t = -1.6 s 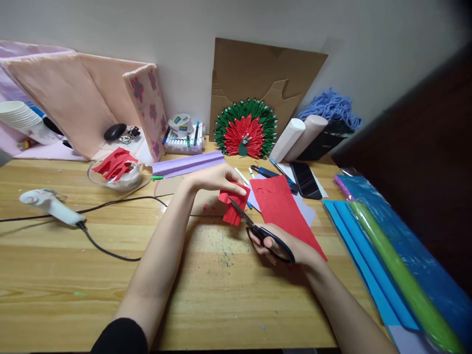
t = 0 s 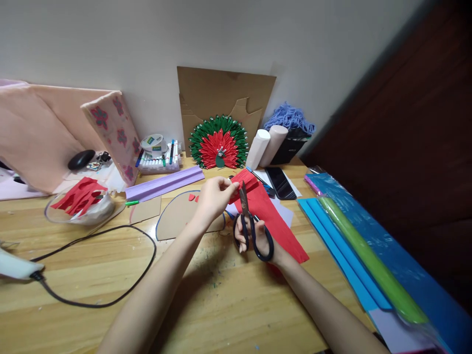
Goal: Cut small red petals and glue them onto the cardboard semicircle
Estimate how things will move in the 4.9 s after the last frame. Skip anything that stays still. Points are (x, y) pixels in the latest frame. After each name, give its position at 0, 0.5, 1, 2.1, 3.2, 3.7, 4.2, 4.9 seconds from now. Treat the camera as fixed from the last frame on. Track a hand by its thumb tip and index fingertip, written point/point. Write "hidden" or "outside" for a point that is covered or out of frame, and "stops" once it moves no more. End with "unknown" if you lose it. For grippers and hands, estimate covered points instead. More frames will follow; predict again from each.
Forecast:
black-handled scissors: (246, 215) (249, 213) (248, 215) (248, 216) (246, 218) (248, 217) (249, 216) (257, 209)
folded red paper piece: (246, 184) (251, 187) (247, 188) (248, 191) (225, 215) (222, 216) (222, 217) (233, 207)
small red paper petal: hidden hidden hidden (238, 190) (223, 193) (182, 204) (181, 200) (181, 200)
left hand: (241, 183)/(237, 194) (245, 185)/(240, 195) (242, 184)/(239, 192) (243, 185)/(239, 193) (228, 193)/(221, 198) (187, 201)/(182, 201) (181, 196)/(176, 198) (232, 204)/(228, 204)
right hand: (264, 223)/(240, 231) (264, 221)/(242, 229) (255, 225)/(242, 229) (250, 226)/(242, 231) (243, 228)/(242, 232) (247, 223)/(243, 232) (247, 223)/(244, 231) (257, 211)/(248, 220)

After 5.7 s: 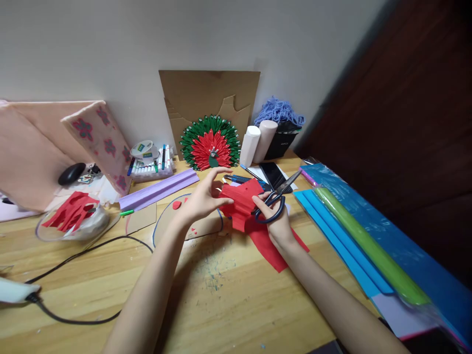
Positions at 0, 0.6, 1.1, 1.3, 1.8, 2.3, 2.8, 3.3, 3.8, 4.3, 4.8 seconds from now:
left hand: (236, 202)/(233, 175) (234, 200)/(239, 192) (232, 198)/(234, 199) (237, 202)/(237, 199) (243, 204)/(241, 202) (242, 198)/(239, 190) (239, 190)/(234, 189) (239, 187)/(233, 192) (241, 193)/(234, 195) (239, 191)/(235, 196) (244, 199)/(238, 195)
right hand: (254, 197)/(262, 197) (245, 203)/(258, 199) (246, 207)/(263, 200) (243, 209)/(258, 205) (248, 202)/(258, 201) (243, 206)/(257, 205) (244, 205)/(256, 207) (243, 206)/(254, 208) (242, 206)/(254, 207) (254, 200)/(265, 200) (256, 199)/(268, 200)

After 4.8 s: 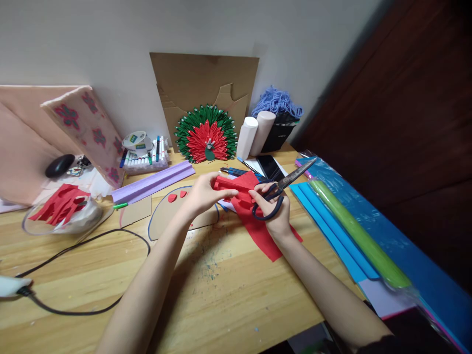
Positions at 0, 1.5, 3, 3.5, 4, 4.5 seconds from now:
black-handled scissors: (277, 190) (278, 192) (274, 189) (269, 189) (266, 189) (265, 189)
left hand: (240, 191)/(234, 188) (244, 192)/(237, 189) (240, 194)/(239, 189) (235, 198)/(232, 204) (239, 197)/(237, 203) (240, 208)/(233, 210)
right hand: (252, 191)/(264, 192) (253, 190)/(262, 194) (245, 193)/(254, 186) (246, 192)/(251, 191) (243, 195)/(252, 194) (241, 197)/(253, 194)

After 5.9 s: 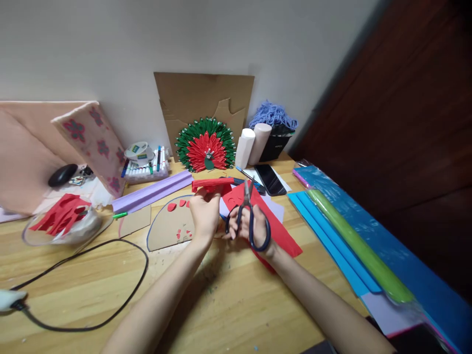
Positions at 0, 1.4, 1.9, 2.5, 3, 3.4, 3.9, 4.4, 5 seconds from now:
black-handled scissors: (247, 206) (233, 219) (231, 221) (234, 221) (232, 221) (228, 227) stops
folded red paper piece: (212, 186) (212, 195) (207, 191) (212, 188) (208, 187) (207, 194) (205, 194) (211, 189) (218, 192)
left hand: (220, 190)/(221, 187) (219, 195)/(220, 193) (217, 190)/(216, 196) (222, 191)/(221, 194) (218, 192)/(215, 199) (216, 204)/(212, 211) (211, 201)/(209, 207) (209, 201)/(203, 207) (215, 205)/(208, 210)
right hand: (255, 200)/(236, 215) (244, 216)/(228, 234) (234, 224)/(228, 238) (242, 222)/(228, 236) (228, 226)/(226, 234) (232, 229)/(225, 243) (227, 236)/(228, 246) (232, 232)/(229, 243) (237, 228)/(228, 240)

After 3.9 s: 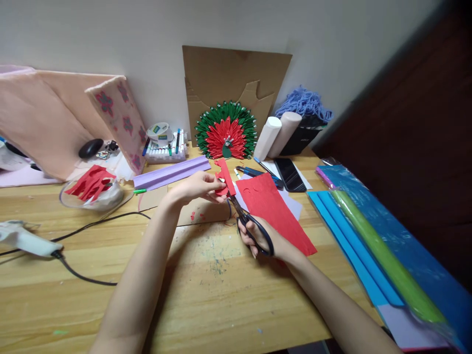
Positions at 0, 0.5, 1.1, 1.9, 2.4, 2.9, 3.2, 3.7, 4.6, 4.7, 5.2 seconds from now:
black-handled scissors: (244, 216) (244, 213) (245, 214) (244, 212) (245, 213) (244, 215) (249, 209) (278, 194) (274, 194) (275, 194) (278, 192)
folded red paper piece: (225, 178) (232, 174) (239, 178) (235, 190) (230, 194) (227, 199) (233, 217) stops
small red paper petal: hidden hidden hidden hidden hidden hidden (231, 187) (257, 192) (257, 200) (257, 199) (259, 195)
left hand: (230, 187)/(227, 193) (228, 187)/(221, 191) (233, 191)/(226, 195) (230, 187)/(226, 193) (229, 187)/(227, 193) (227, 193)/(224, 196) (232, 190)/(228, 194) (265, 197)/(258, 199) (262, 206)/(258, 206) (264, 207)/(259, 206) (267, 202)/(261, 199)
right hand: (245, 222)/(242, 233) (251, 219)/(243, 230) (256, 216)/(242, 227) (261, 216)/(240, 228) (243, 220)/(242, 224) (245, 223)/(240, 228) (256, 211)/(243, 221) (261, 194)/(262, 197) (257, 197)/(258, 203) (259, 195)/(259, 200) (262, 194)/(262, 199)

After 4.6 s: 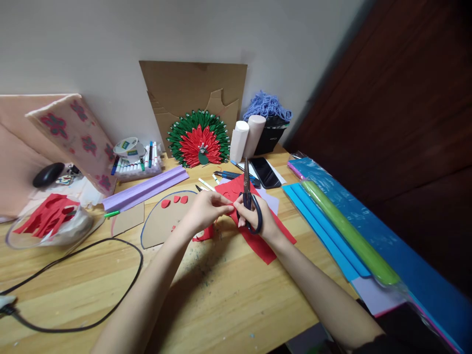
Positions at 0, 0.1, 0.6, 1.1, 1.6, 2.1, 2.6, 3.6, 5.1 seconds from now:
black-handled scissors: (247, 197) (248, 196) (251, 194) (250, 194) (248, 198) (223, 217) stops
small red paper petal: (232, 205) (232, 204) (234, 200) (235, 199) (234, 203) (212, 190) stops
left hand: (237, 211)/(234, 211) (239, 211)/(235, 210) (241, 205)/(237, 203) (234, 194)/(235, 201) (233, 195)/(232, 203) (206, 185)/(207, 189) (213, 188)/(213, 192) stops
right hand: (232, 202)/(234, 208) (233, 200)/(235, 205) (236, 198)/(238, 203) (236, 198)/(239, 201) (233, 201)/(239, 204) (233, 215)/(207, 234) (227, 220)/(219, 237) (223, 224)/(212, 229) (223, 217)/(221, 230)

